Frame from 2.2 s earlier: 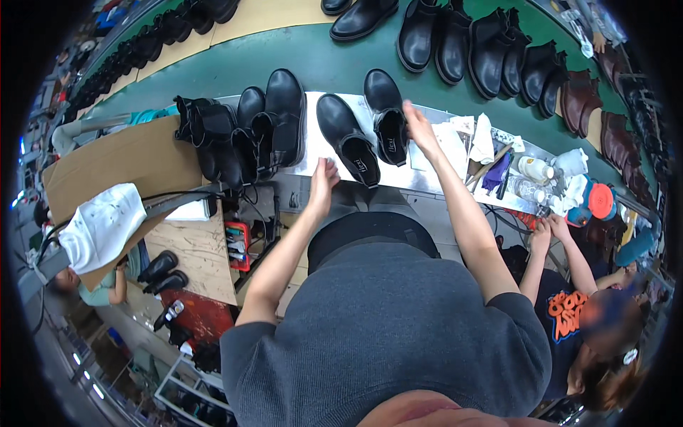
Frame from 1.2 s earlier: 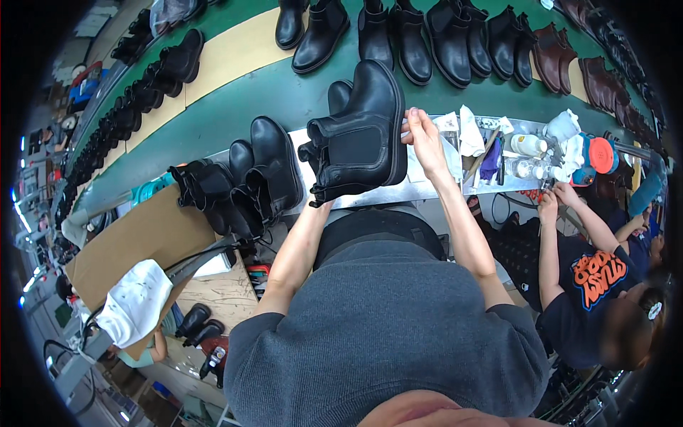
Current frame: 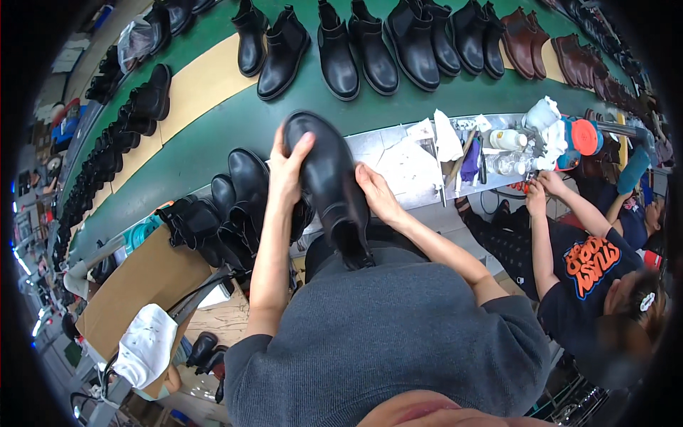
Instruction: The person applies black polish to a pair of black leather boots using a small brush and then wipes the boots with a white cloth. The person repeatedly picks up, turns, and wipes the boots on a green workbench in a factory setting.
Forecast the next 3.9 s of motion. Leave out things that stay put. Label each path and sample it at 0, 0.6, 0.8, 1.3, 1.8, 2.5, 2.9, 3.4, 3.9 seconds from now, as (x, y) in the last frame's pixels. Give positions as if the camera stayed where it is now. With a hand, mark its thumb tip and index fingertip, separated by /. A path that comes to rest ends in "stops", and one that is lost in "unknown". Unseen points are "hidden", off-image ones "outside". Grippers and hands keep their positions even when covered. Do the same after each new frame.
black leather ankle boot: (331, 187) (338, 185) (337, 190) (351, 191) (361, 186) (374, 191) (368, 189) (360, 184) (362, 191)
small brown brush: hidden hidden hidden hidden (451, 167) (357, 123) (352, 126) (376, 148) (330, 130)
left hand: (303, 134)/(297, 126) (284, 123)/(320, 126) (278, 130)/(316, 127) (291, 129)/(333, 128) (309, 128)/(338, 140) (334, 123)/(351, 142) (322, 125)/(342, 141) (315, 126)/(336, 139) (314, 130)/(334, 140)
right hand: (356, 169)/(348, 175) (409, 171)/(409, 164) (433, 169)/(433, 163) (448, 160)/(450, 156) (449, 168)/(460, 159) (358, 132)/(350, 105) (351, 133)/(344, 109) (366, 146)/(363, 123) (332, 135)/(320, 113)

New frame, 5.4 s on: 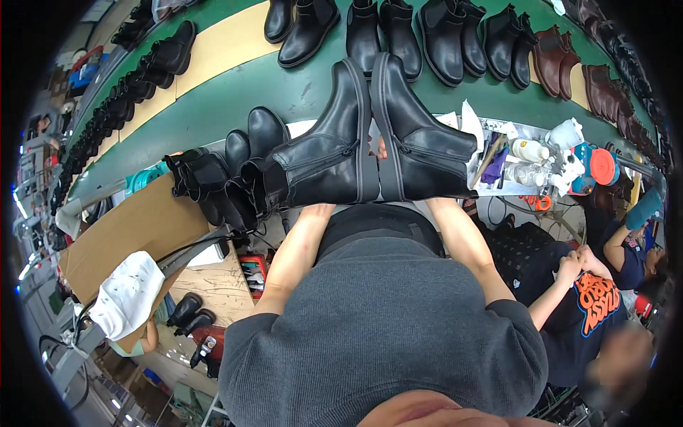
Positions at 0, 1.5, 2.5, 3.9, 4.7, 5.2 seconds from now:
black leather ankle boot: (326, 149) (332, 123) (339, 148) (339, 148) (331, 177) (297, 151)
black leather ankle boot: (418, 144) (382, 116) (392, 104) (376, 151) (421, 166) (439, 140)
left hand: (336, 141)/(353, 136) (310, 135)/(333, 127) (412, 94)/(396, 80) (337, 122)/(304, 102) (344, 116)/(332, 102) (273, 104)/(329, 90)
right hand: (426, 137)/(401, 131) (405, 125)/(387, 118) (422, 134)/(428, 120) (372, 119)/(396, 97) (391, 113)/(389, 97) (451, 81)/(390, 77)

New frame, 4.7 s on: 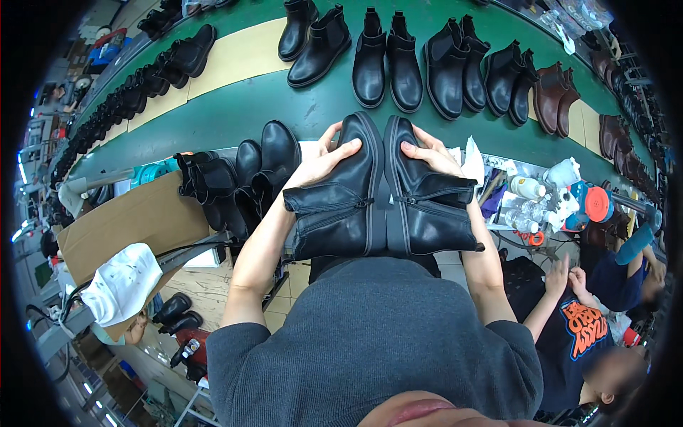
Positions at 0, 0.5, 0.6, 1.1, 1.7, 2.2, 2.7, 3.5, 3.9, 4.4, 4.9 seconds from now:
black leather ankle boot: (341, 197) (316, 169) (312, 173) (332, 169) (273, 104) (210, 33) (212, 42) stops
black leather ankle boot: (425, 195) (444, 173) (437, 173) (365, 171) (308, 139) (232, 41) stops
black leather ankle boot: (320, 48) (320, 48) (320, 48) (320, 48) (320, 48) (320, 48) (320, 48) (324, 28) (341, 172) (379, 185) (373, 129)
black leather ankle boot: (297, 28) (297, 28) (297, 28) (297, 28) (297, 28) (297, 28) (297, 28) (328, 65) (382, 169) (409, 159) (396, 159)
left hand: (359, 142)/(347, 126) (297, 121)/(350, 116) (285, 120)/(343, 117) (341, 147)/(320, 132) (274, 141)/(263, 144) (215, 41)/(208, 45) (325, 18)/outside (285, 52)/(299, 43) (363, 175)/(365, 172) (308, 146)/(351, 165) (363, 156)/(393, 168)
right hand: (403, 144)/(401, 127) (461, 118)/(406, 109) (454, 118)/(399, 114) (367, 151)/(388, 133) (393, 163)/(393, 177) (399, 169)/(397, 185) (394, 168)/(393, 185) (410, 183)/(422, 172) (401, 176)/(401, 161) (418, 162)/(402, 164) (440, 156)/(435, 147)

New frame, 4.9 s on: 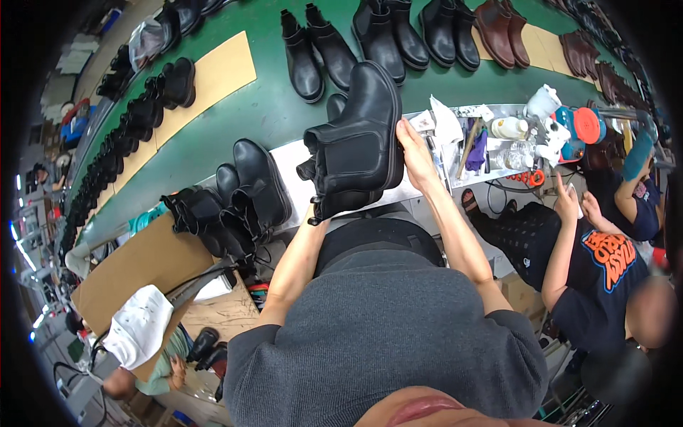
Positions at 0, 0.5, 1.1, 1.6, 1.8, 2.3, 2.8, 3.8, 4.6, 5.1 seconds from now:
black leather ankle boot: (333, 117) (353, 129) (336, 161) (350, 142) (336, 133) (317, 98) (325, 170) (323, 186) (330, 194) (317, 189)
black leather ankle boot: (361, 139) (401, 130) (424, 154) (412, 134) (402, 129) (359, 84) (359, 156) (412, 172) (415, 178) (406, 180)
left hand: (329, 146)/(363, 148) (328, 128)/(353, 130) (322, 145)/(353, 147) (342, 154)/(325, 123) (316, 125)/(322, 126) (295, 115)/(313, 131) (311, 163)/(315, 170) (333, 128)/(335, 121) (347, 127)/(331, 110) (312, 120)/(326, 113)
right hand: (400, 120)/(396, 115) (427, 125)/(418, 120) (429, 133)/(406, 139) (420, 118)/(436, 121) (415, 106)/(397, 116) (379, 94)/(369, 109) (365, 149)/(368, 157) (381, 123)/(376, 120) (391, 120)/(377, 135) (387, 121)/(368, 133)

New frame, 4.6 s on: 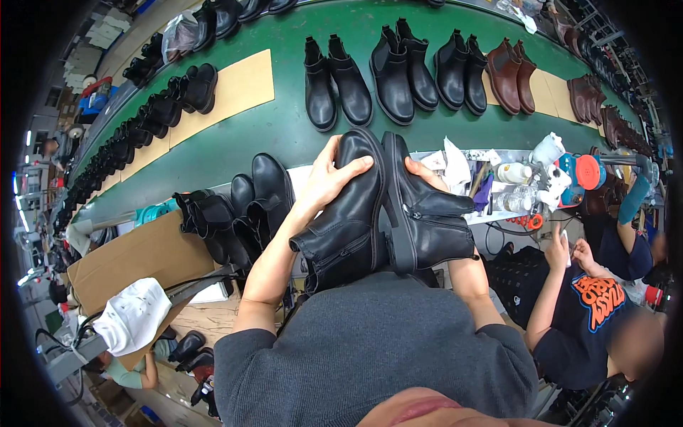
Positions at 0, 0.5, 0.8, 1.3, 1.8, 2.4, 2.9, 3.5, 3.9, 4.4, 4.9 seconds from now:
black leather ankle boot: (345, 219) (335, 213) (313, 204) (326, 190) (307, 185) (251, 93) (217, 61) (218, 79) stops
black leather ankle boot: (422, 213) (413, 214) (415, 201) (360, 191) (322, 189) (277, 119) (242, 64) (238, 73) stops
black leather ankle boot: (350, 82) (350, 82) (350, 82) (350, 82) (350, 82) (350, 82) (350, 82) (338, 74) (319, 177) (372, 186) (341, 147)
black leather ankle boot: (319, 85) (319, 85) (319, 85) (319, 85) (319, 85) (319, 85) (319, 85) (342, 111) (370, 182) (387, 154) (365, 178)
left hand: (371, 159)/(356, 140) (340, 147)/(351, 143) (303, 139)/(332, 140) (307, 163)/(299, 158) (301, 187)/(314, 182) (233, 132)/(233, 127) (231, 54)/(219, 51) (321, 85)/(322, 81) (341, 199)/(347, 192) (289, 165)/(334, 172) (330, 172)/(360, 174)
right hand: (410, 157)/(394, 170) (405, 158)/(386, 166) (411, 150)/(385, 160) (362, 169)/(377, 169) (385, 163)/(375, 156) (386, 174)/(389, 159) (387, 185)/(390, 175) (422, 162)/(425, 155) (387, 173)/(383, 164) (405, 168)/(390, 171) (433, 154)/(403, 154)

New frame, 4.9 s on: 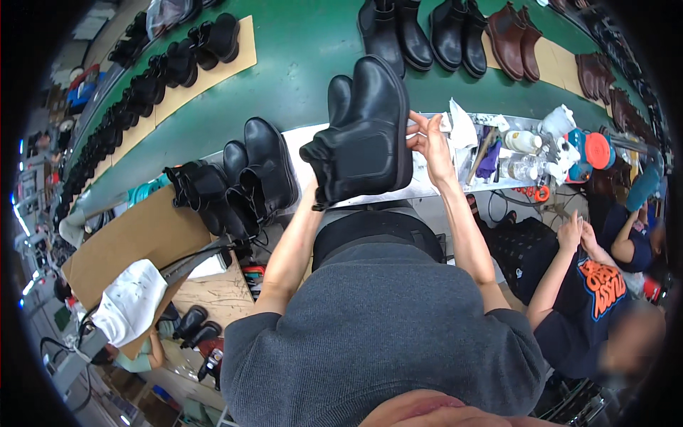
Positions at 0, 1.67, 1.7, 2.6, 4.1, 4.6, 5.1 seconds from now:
black leather ankle boot: (338, 107) (333, 126) (331, 124) (347, 84) (332, 180) (311, 157) (327, 147)
black leather ankle boot: (365, 139) (384, 118) (386, 117) (389, 82) (421, 169) (440, 134) (361, 147)
left hand: (326, 133)/(359, 135) (319, 130)/(311, 110) (319, 127)/(313, 111) (320, 95)/(340, 105) (332, 113)/(334, 109) (278, 87)/(349, 87) (330, 122)/(307, 112)
right hand: (440, 115)/(406, 114) (404, 101)/(407, 108) (409, 101)/(407, 112) (415, 91)/(399, 101) (392, 111)/(384, 119) (418, 70)/(377, 67) (368, 125)/(385, 125)

